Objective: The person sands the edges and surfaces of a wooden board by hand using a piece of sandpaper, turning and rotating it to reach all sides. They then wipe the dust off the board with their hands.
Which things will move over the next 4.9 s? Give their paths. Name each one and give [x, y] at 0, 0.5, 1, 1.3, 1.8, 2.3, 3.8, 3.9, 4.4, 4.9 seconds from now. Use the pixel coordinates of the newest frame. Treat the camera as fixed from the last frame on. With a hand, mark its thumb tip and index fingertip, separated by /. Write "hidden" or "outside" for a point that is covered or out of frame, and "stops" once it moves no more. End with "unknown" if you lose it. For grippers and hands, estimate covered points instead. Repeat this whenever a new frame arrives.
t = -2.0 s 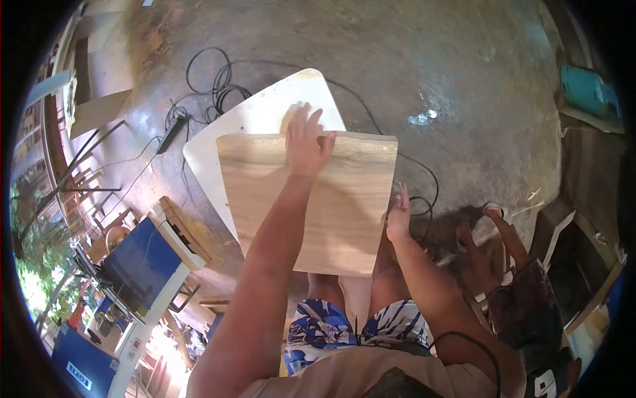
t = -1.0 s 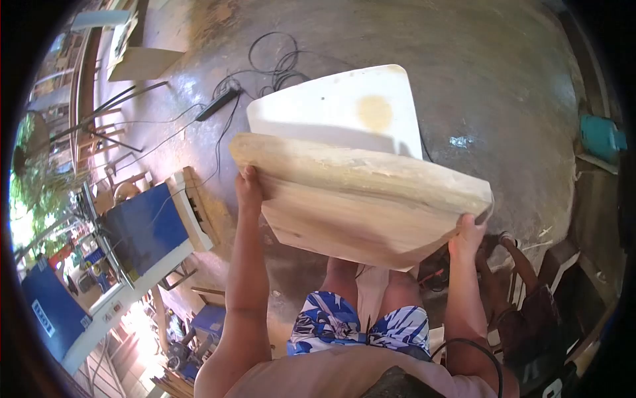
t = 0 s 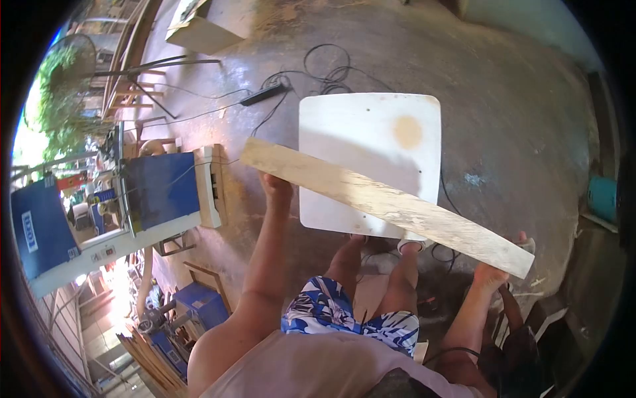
thick wooden board: [380, 203] [376, 206] [401, 251] [420, 275] [414, 290] [398, 280] [402, 296] [406, 300] [397, 292] [405, 294]
folded piece of sandpaper: [527, 247] [520, 248] [542, 280] [536, 301] [494, 321] [491, 316] [490, 316] [482, 322] [493, 310] [475, 344]
left hand: [268, 181]/[280, 153] [256, 182]/[282, 153] [278, 176]/[278, 173] [459, 294]/[448, 268] [473, 312]/[483, 289] [475, 308]/[484, 284] [469, 309]/[477, 289] [469, 314]/[477, 294] [467, 306]/[476, 283] [437, 306]/[443, 277]
right hand: [506, 274]/[522, 237] [498, 268]/[517, 236] [523, 288]/[534, 268] [525, 312]/[547, 296] [476, 329]/[510, 319] [479, 323]/[509, 307] [475, 323]/[506, 310] [466, 330]/[495, 317] [477, 318]/[509, 303] [456, 353]/[479, 342]

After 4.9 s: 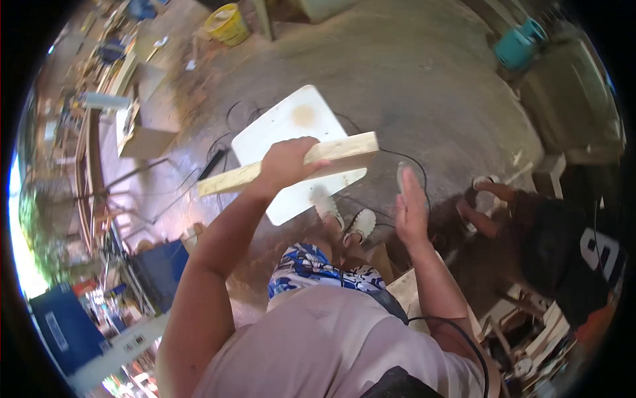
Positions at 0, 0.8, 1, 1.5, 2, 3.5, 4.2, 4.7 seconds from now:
thick wooden board: [296, 166] [256, 186] [247, 189] [281, 185] [284, 178] [279, 180] [268, 179] [284, 176]
folded piece of sandpaper: [401, 177] [239, 187] [244, 193] [350, 210] [369, 164] [221, 196] [204, 196] [227, 191]
left hand: [324, 162]/[315, 145] [210, 192]/[218, 184] [214, 198]/[219, 185] [280, 184]/[281, 166] [291, 171]/[312, 159] [290, 164]/[313, 152] [287, 167]/[309, 155] [288, 165]/[312, 158]
right hand: [398, 198]/[402, 172] [247, 204]/[233, 183] [249, 203]/[239, 181] [339, 218]/[365, 201] [360, 159]/[393, 161] [206, 191]/[233, 196] [193, 188]/[215, 198] [215, 187]/[239, 195]

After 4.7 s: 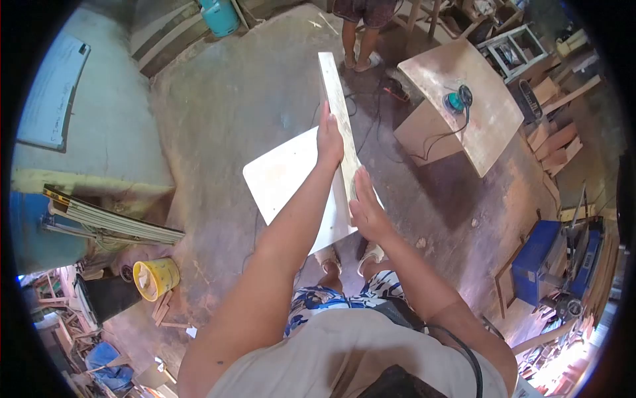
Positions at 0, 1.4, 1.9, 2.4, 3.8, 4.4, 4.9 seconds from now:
thick wooden board: [341, 129] [340, 140] [363, 165] [367, 166] stops
folded piece of sandpaper: [355, 186] [361, 200] [363, 214] [357, 212] stops
left hand: [332, 116]/[326, 102] [331, 114]/[323, 100] [383, 167]/[371, 163] [384, 163]/[368, 158] [385, 161]/[367, 154] stops
right hand: [349, 202]/[359, 173] [356, 219]/[364, 183] [354, 231]/[376, 210] [347, 230]/[364, 211] [347, 230]/[360, 211] [346, 225]/[365, 206] [347, 224]/[361, 206]

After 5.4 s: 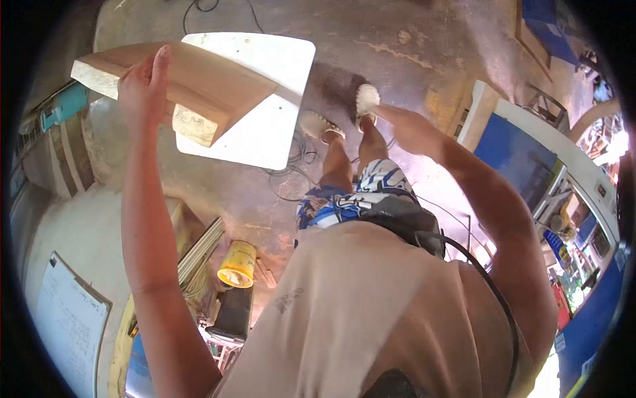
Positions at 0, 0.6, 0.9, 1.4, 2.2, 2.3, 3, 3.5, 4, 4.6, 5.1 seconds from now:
thick wooden board: [189, 87] [165, 96] [162, 94] [165, 91] [150, 98] [149, 97] [151, 96] [153, 90] [159, 88] [171, 82] [208, 52]
folded piece of sandpaper: [294, 124] [405, 213] [473, 279] [384, 43] [358, 137] [303, 163] [375, 186] [391, 138] [247, 108] [225, 116] [278, 54]
left hand: [166, 48]/[164, 60] [158, 58]/[155, 72] [159, 57]/[155, 65] [159, 57]/[155, 67] [159, 62]/[155, 75] [157, 67]/[156, 80] [160, 59]/[157, 76] [155, 58]/[155, 75] [157, 60]/[155, 75] [168, 117]/[164, 91] [212, 87]/[200, 54]
right hand: [396, 129]/[372, 107] [407, 274]/[385, 239] [485, 283]/[479, 213] [394, 56]/[425, 13] [348, 152]/[331, 140] [319, 175]/[297, 173] [385, 197]/[380, 182] [402, 149]/[399, 150] [263, 129]/[252, 95] [233, 135]/[224, 94] [280, 81]/[273, 31]

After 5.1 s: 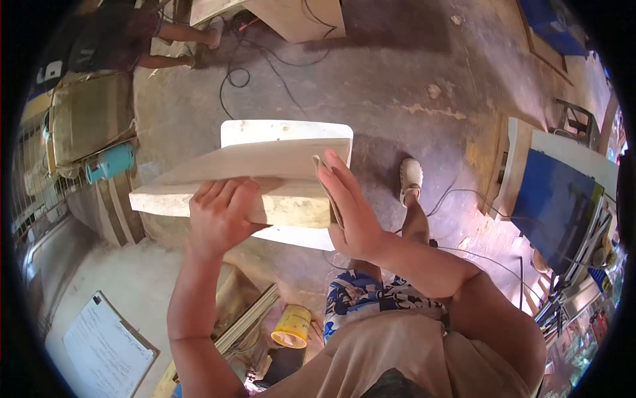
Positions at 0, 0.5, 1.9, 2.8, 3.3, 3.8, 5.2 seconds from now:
thick wooden board: [258, 179] [282, 169] [291, 169] [246, 204] [250, 190] [282, 163] [211, 212]
folded piece of sandpaper: [327, 187] [347, 152] hidden [340, 174] [327, 174] hidden [317, 188]
left hand: [268, 212]/[251, 184] [275, 203]/[271, 191] [284, 205]/[270, 182] [303, 217]/[274, 197] [289, 207]/[274, 181] [281, 205]/[265, 172] [145, 183]/[146, 179]
right hand: [332, 209]/[319, 169] [357, 172]/[346, 146] [348, 157]/[346, 141] [365, 217]/[345, 173] [359, 210]/[330, 171] [348, 151]/[346, 134] [326, 219]/[307, 153]

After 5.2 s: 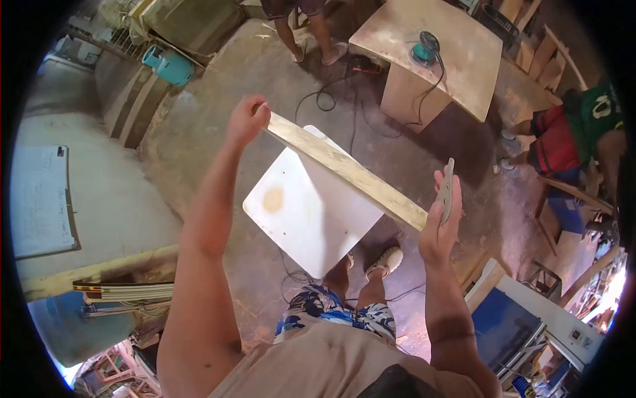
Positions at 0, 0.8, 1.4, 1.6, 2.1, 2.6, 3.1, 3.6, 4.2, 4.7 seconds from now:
thick wooden board: [341, 167] [328, 170] [341, 175] [341, 176] [336, 190] [314, 208] [309, 195] [315, 194] [317, 188] [317, 188]
folded piece of sandpaper: [447, 189] [434, 185] [475, 217] [455, 218] [451, 190] [392, 133] [358, 105] [351, 111] [361, 152] [335, 120]
left hand: [267, 106]/[266, 105] [244, 129]/[273, 118] [254, 136]/[272, 123] [235, 126]/[270, 118] [212, 167]/[245, 152] [204, 222]/[219, 210] [239, 182]/[241, 188] [263, 179]/[252, 176] [322, 167]/[309, 155] unknown
right hand: [439, 204]/[455, 175] [429, 198]/[442, 174] [483, 223]/[476, 205] [462, 225]/[448, 211] [459, 194]/[447, 189] [397, 129]/[389, 137] [355, 107]/[353, 114] [348, 114]/[349, 120] [364, 161]/[369, 146] [329, 136]/[335, 118]

